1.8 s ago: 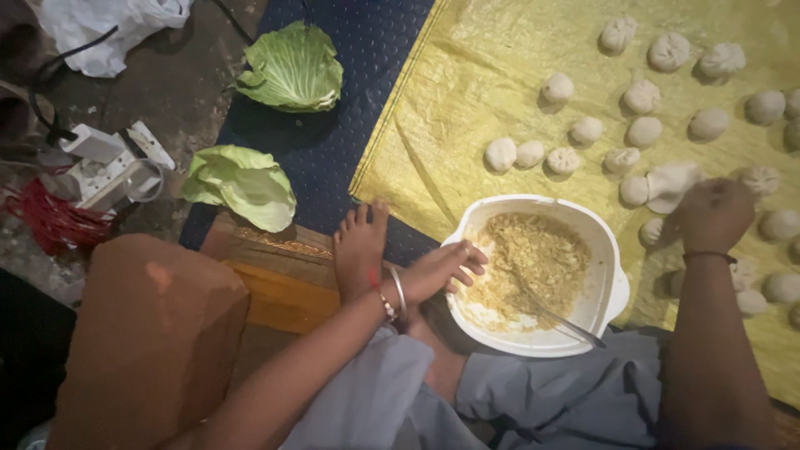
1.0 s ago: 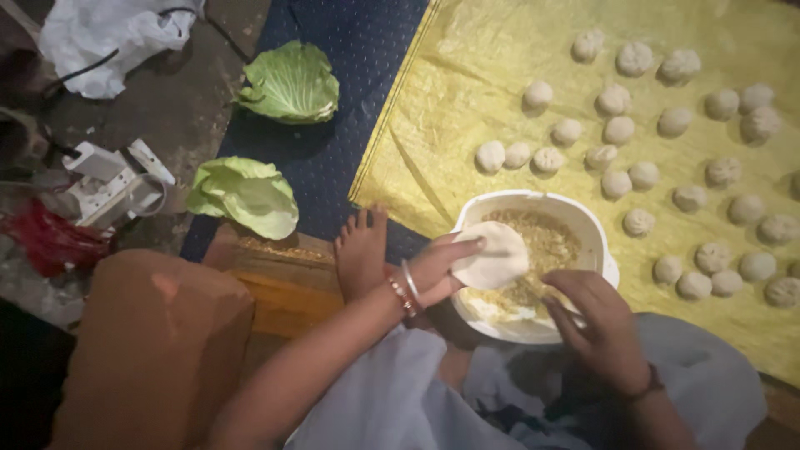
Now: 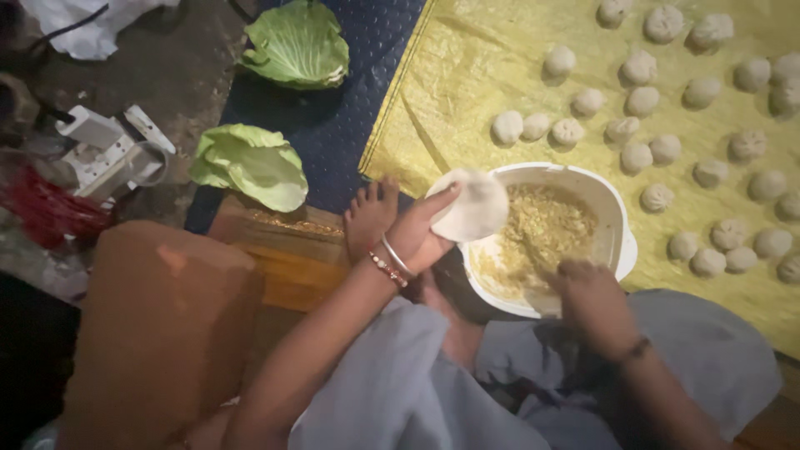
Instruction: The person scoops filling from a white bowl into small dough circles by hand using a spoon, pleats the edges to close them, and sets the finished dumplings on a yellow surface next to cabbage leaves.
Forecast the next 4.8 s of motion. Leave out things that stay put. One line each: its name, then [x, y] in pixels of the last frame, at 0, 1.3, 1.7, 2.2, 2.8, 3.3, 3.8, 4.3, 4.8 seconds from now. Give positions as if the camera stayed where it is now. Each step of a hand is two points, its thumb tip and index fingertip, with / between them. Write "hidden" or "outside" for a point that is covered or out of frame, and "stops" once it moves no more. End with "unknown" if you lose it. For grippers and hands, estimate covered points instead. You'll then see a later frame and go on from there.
dough wrapper / dumpling: [468, 206] [461, 218] [450, 215] [471, 224] [508, 226] [505, 224] [466, 221] [456, 222] [446, 218]
metal spoon: [545, 262] [508, 250] [528, 253] [551, 271] [509, 236] [502, 231] [541, 246] [512, 283] [487, 266]
left hand: [452, 191]/[472, 182] [456, 207]/[469, 200] [447, 204]/[456, 197] [458, 198]/[481, 198] [485, 197]/[514, 199] [480, 192]/[512, 197] [456, 198]/[479, 195] [439, 191]/[464, 197] [428, 193]/[453, 196]
right hand: [561, 292]/[539, 267] [520, 265]/[515, 252] [545, 272]/[538, 256] [572, 288]/[561, 265] [532, 299]/[531, 248] [525, 303]/[525, 253] [571, 277]/[563, 244] [532, 310]/[515, 269] [510, 301]/[501, 267]

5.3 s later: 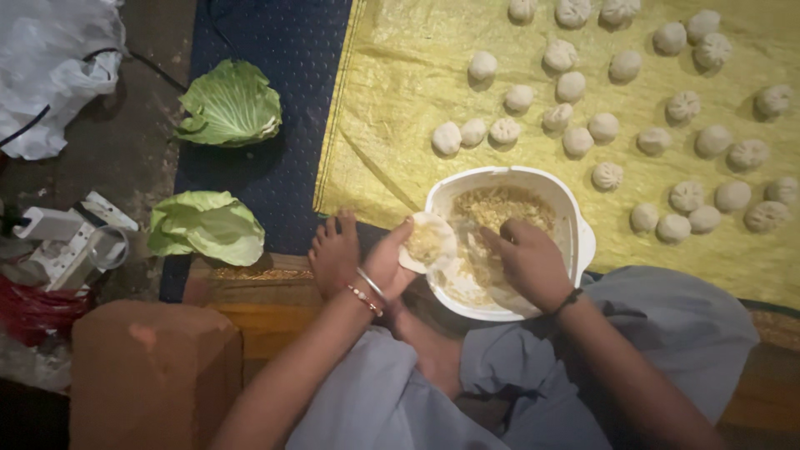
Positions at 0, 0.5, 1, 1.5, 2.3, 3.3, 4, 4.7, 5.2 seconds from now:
dough wrapper / dumpling: [428, 243] [434, 245] [430, 244] [425, 240] [423, 228] [442, 233] [456, 263] [463, 264] [462, 259]
metal spoon: [479, 233] [519, 266] [534, 287] [509, 275] [487, 248] [509, 230] [509, 241] stops
left hand: [409, 220]/[432, 218] [418, 222]/[446, 222] [413, 221]/[440, 221] [410, 218]/[435, 219] [396, 205]/[422, 200] [413, 207]/[447, 206] [445, 229]/[478, 243] [469, 265]/[470, 252] [466, 261]/[471, 254]
right hand: [508, 256]/[484, 229] [557, 297]/[529, 265] [569, 324]/[549, 285] [531, 307]/[524, 284] [510, 272]/[504, 259] [521, 295]/[520, 241] [489, 263]/[484, 241] [486, 261]/[485, 238] [488, 261]/[487, 244]

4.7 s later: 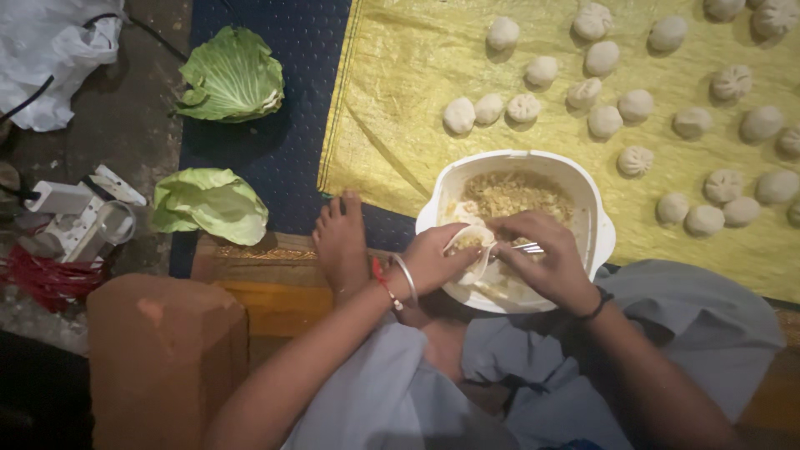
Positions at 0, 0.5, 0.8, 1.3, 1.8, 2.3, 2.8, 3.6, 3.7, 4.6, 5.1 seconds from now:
dough wrapper / dumpling: [471, 251] [470, 246] [469, 252] [472, 249] [474, 249] [475, 247] [480, 245] [486, 252] [490, 248] [490, 250] [487, 261]
left hand: [478, 252]/[480, 238] [475, 247]/[481, 239] [475, 245]/[482, 237] [474, 244]/[473, 225] [476, 244]/[486, 234] [478, 240]/[485, 224] [483, 235]/[494, 228] [491, 251]/[503, 239] [489, 246]/[502, 232] [490, 231]/[508, 241] [494, 233]/[508, 247]
right hand: [495, 249]/[495, 225] [498, 251]/[497, 232] [497, 254]/[492, 239] [496, 260]/[490, 242] [498, 255]/[494, 243] [491, 256]/[492, 245] [490, 255]/[496, 246] [487, 262]/[495, 243] [490, 256]/[500, 242] [489, 262]/[509, 242] [488, 269]/[500, 250]

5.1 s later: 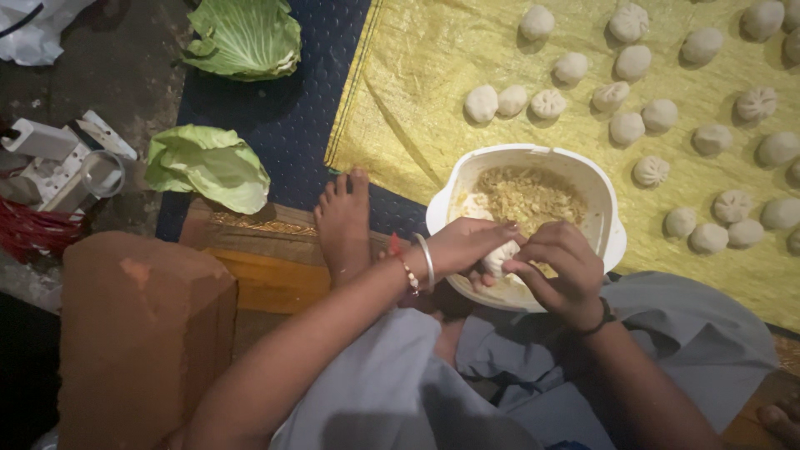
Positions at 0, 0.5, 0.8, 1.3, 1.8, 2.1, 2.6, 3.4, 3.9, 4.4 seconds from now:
dough wrapper / dumpling: [501, 257] [491, 256] [484, 247] [491, 256] [480, 233] [471, 230] [469, 230] [461, 218] [473, 230] [480, 233]
left hand: [511, 230]/[520, 246] [505, 212]/[514, 250] [487, 201]/[506, 231] [504, 212]/[522, 247] [473, 179]/[519, 208] [439, 162]/[496, 210] [441, 164]/[498, 206] [422, 160]/[493, 196] [439, 163]/[512, 212] [450, 170]/[519, 209]
right hand: [505, 266]/[520, 248] [495, 259]/[506, 251] [500, 257]/[504, 238] [496, 262]/[526, 187] [463, 308]/[502, 260] [457, 281]/[462, 244] [475, 285]/[479, 245] [471, 323]/[506, 261] [453, 316]/[485, 273] [483, 270]/[494, 245]

